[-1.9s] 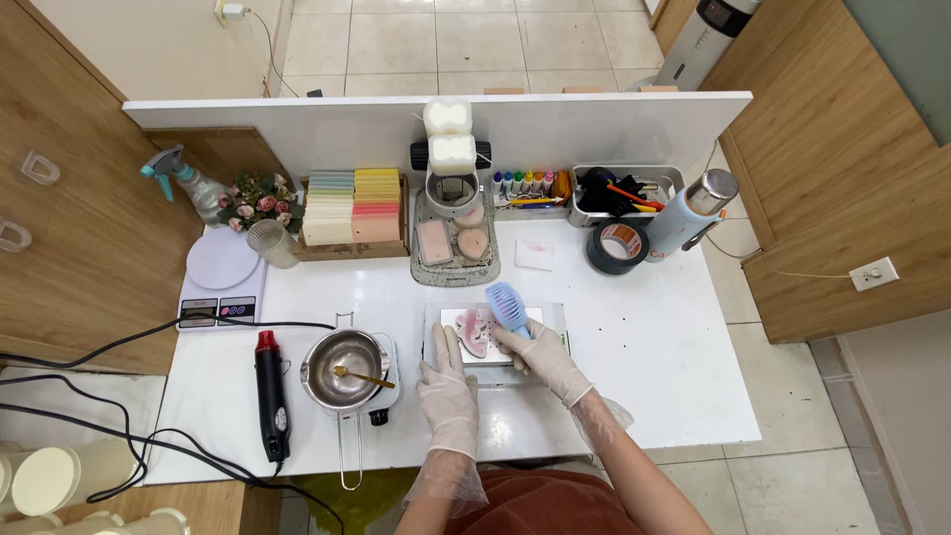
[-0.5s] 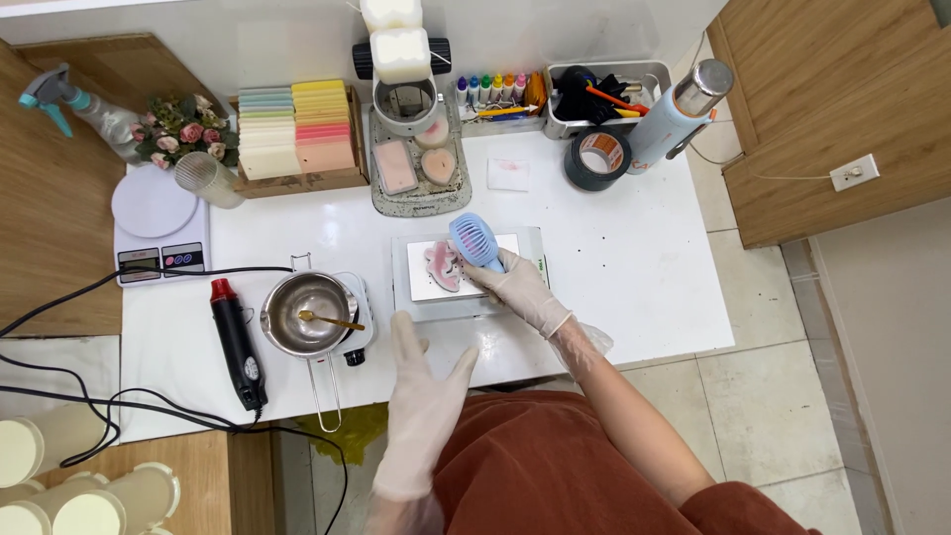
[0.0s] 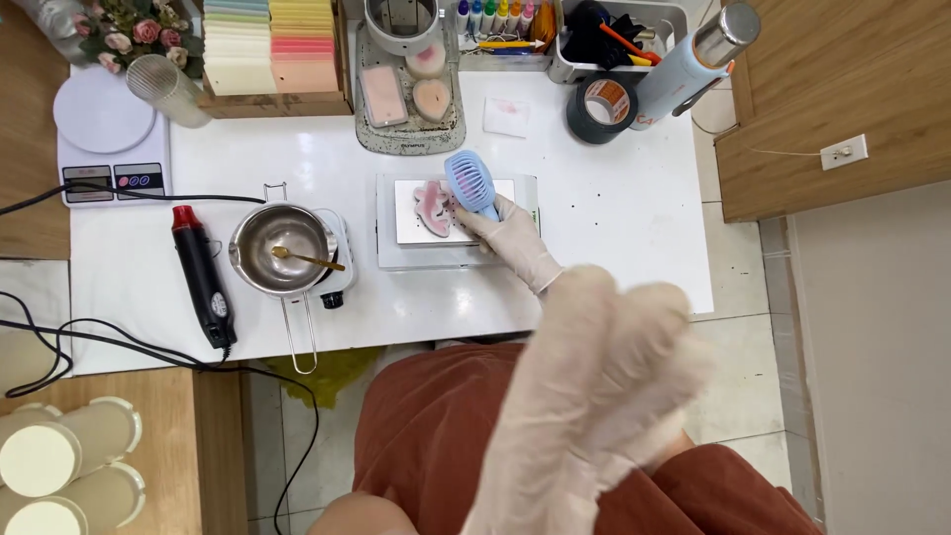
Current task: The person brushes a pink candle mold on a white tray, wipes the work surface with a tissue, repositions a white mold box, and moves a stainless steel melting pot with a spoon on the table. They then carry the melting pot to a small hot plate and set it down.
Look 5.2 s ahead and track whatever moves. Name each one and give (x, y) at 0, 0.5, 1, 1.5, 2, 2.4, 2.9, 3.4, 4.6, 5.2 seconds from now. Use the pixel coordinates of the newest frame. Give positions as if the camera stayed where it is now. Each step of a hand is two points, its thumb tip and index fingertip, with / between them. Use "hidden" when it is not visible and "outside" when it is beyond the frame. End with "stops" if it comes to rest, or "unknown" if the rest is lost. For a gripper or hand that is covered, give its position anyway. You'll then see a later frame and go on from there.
blue and pink handheld fan: (471, 183) (470, 186) (466, 189) (468, 188) (465, 204) (467, 203) (470, 203) (471, 195) (601, 195) (643, 225)
left hand: (539, 532)/(546, 274) (700, 461)/(651, 338) (729, 357)/(697, 338) (583, 240)/(563, 265) (503, 361)/(379, 212) (526, 405)/(475, 235) (456, 346)/(425, 311) (465, 267)/(386, 221) (473, 263)/(404, 217) (471, 269)/(407, 224)
right hand: (458, 214)/(460, 207) (458, 216)/(459, 209) (455, 219)/(458, 216) (451, 216)/(455, 214) (453, 234)/(456, 226) (482, 224)/(464, 213) (457, 232)/(457, 229) (462, 227)/(468, 235) (564, 236)/(531, 230) (586, 276)/(549, 255)

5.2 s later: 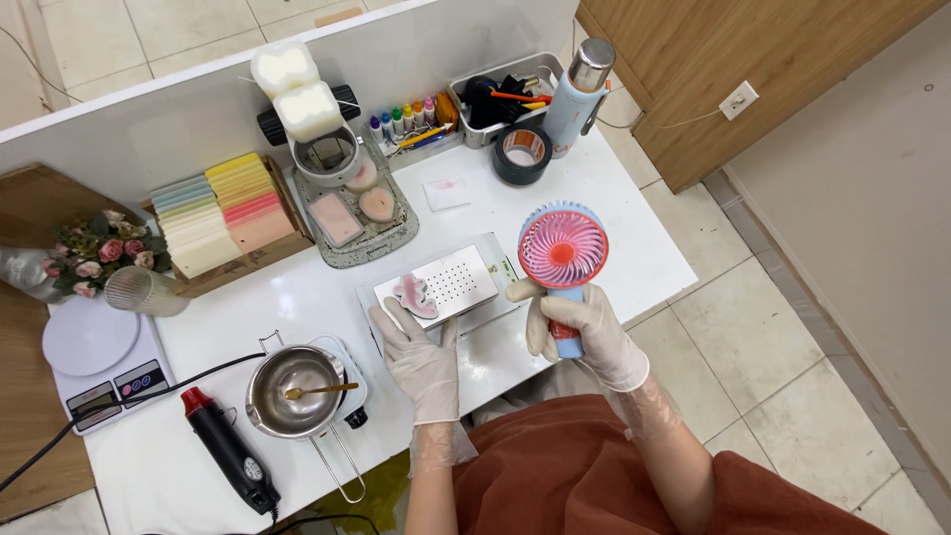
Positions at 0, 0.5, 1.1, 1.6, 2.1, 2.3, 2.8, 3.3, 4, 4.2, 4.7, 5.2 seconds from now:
blue and pink handheld fan: (563, 256) (609, 234) (653, 132) outside (526, 44) (532, 58) (515, 57) stops
pink candle mold: (415, 296) (415, 296) (415, 296) (415, 296) (415, 296) (415, 296) (415, 296) (396, 277) (393, 268) (386, 242) (367, 181) (407, 171)
left hand: (458, 323)/(387, 302) (459, 324)/(389, 303) (425, 332)/(366, 311) unknown
right hand: (550, 302)/(514, 294) (580, 285)/(546, 282) (626, 190)/(606, 192) (648, 37)/(658, 36) (543, 82)/(544, 85) (547, 93)/(549, 89) (657, 41)/(643, 22) (411, 313)/(419, 239) (399, 298)/(411, 242) (393, 272)/(407, 216) (385, 211)/(391, 168) (420, 200)/(429, 164)

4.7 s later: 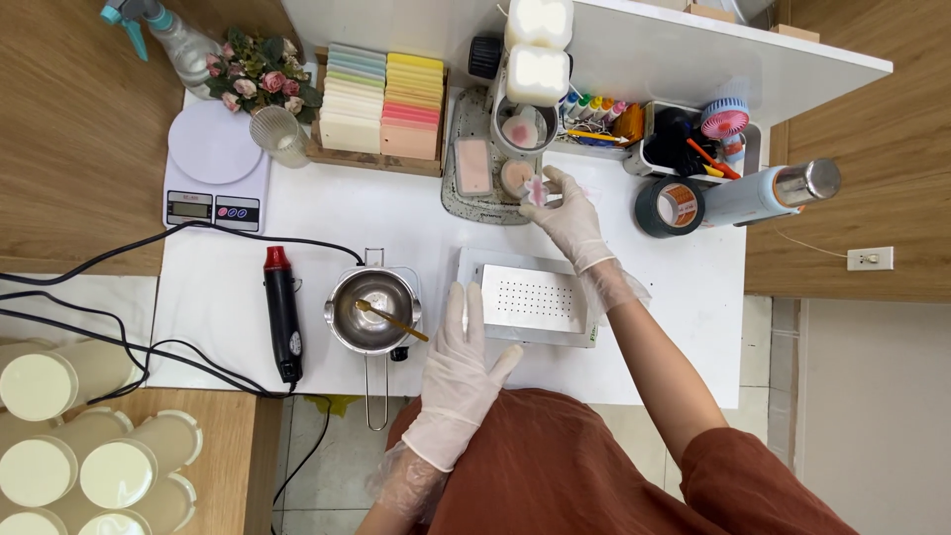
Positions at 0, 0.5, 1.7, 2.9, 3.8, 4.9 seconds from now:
pink candle mold: (538, 190) (565, 190) (624, 281) (614, 284) stops
pink-stained white tissue: (581, 201) (581, 201) (581, 201) (577, 202) (569, 275) (602, 310)
left hand: (518, 351)/(467, 287) (513, 341)/(474, 275) (539, 347)/(510, 284) (539, 323)/(489, 263) (560, 269)/(560, 261) (601, 323)/(596, 299)
right hand: (523, 212)/(547, 168) (550, 205)/(575, 171) (611, 294)/(635, 264) (586, 210)/(600, 211) (590, 278)/(579, 259) (605, 293)/(586, 272)

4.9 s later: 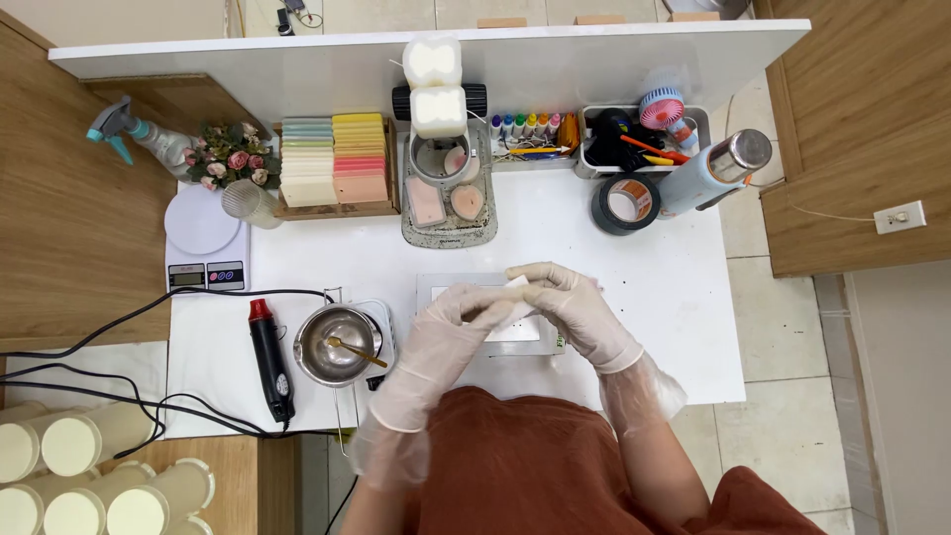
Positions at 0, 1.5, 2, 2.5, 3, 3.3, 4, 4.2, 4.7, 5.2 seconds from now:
pink candle mold: (586, 286) (586, 286) (586, 286) (586, 286) (586, 286) (586, 286) (586, 286) (571, 290) (591, 297) (600, 327)
pink-stained white tissue: (513, 305) (380, 186) (404, 163) (393, 164) (386, 165) (375, 164) (371, 173) (371, 173) (371, 173) hidden
left hand: (512, 316)/(513, 296) (261, 322)/(239, 296) (247, 333)/(235, 313) (258, 324)/(237, 301) (258, 318)/(235, 294) (265, 317)/(246, 293) (339, 319)/(319, 288) (399, 322)/(378, 288) (512, 338)/(482, 298) (530, 339)/(500, 299)
right hand: (527, 290)/(512, 274) (371, 175)/(382, 166) (395, 147)/(402, 142) (378, 145)/(390, 140) (375, 153)/(389, 144) (363, 160)/(381, 152) (579, 297)/(608, 261) (557, 310)/(585, 268) (580, 310)/(601, 273) (608, 291)/(638, 271)

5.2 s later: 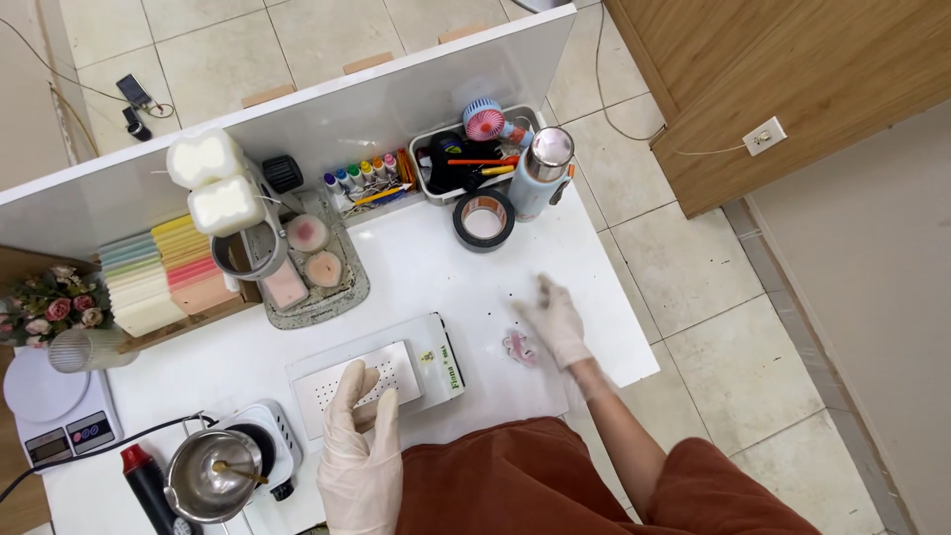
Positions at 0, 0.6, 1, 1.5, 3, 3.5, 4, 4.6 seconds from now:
light blue thermos with steel cap: (541, 174) (535, 170) (553, 166) (561, 159) stops
left hand: (393, 400)/(355, 366) (415, 386)/(377, 350) (409, 376)/(372, 340) (408, 371)/(371, 332) (393, 373)/(356, 337) (392, 366)/(357, 330) (394, 388)/(364, 355) (412, 395)/(381, 347)
right hand: (514, 306)/(544, 275) (495, 193)/(556, 182) (515, 186)/(561, 170) (528, 184)/(570, 161) (461, 239)/(533, 202) (476, 242)/(491, 221) (486, 241)/(496, 223) (487, 220)/(474, 239)

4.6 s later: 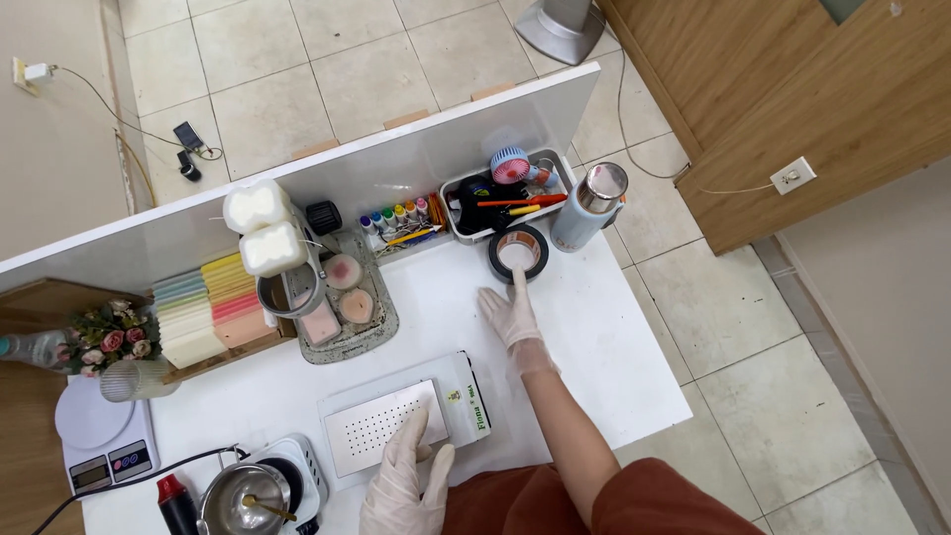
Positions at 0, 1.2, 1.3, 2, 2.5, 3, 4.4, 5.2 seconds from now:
black tape roll: (519, 254) (560, 247) stops
white box with perforated top: (404, 416) (404, 416) (405, 412) (401, 412) (440, 356) (460, 328) (448, 330) (475, 325)
left hand: (449, 454)/(421, 404) (387, 446)/(361, 439) (385, 446)/(342, 449) (382, 451)/(420, 450) (416, 395)/(447, 393) (443, 369)/(473, 368) (412, 313)/(422, 292) (404, 319)/(416, 294)
right hand: (520, 269)/(505, 284) (458, 406)/(465, 337) (444, 451)/(420, 370) (412, 434)/(379, 378) (451, 382)/(418, 331) (473, 353)/(437, 307) (471, 367)/(447, 305) (478, 360)/(450, 302)

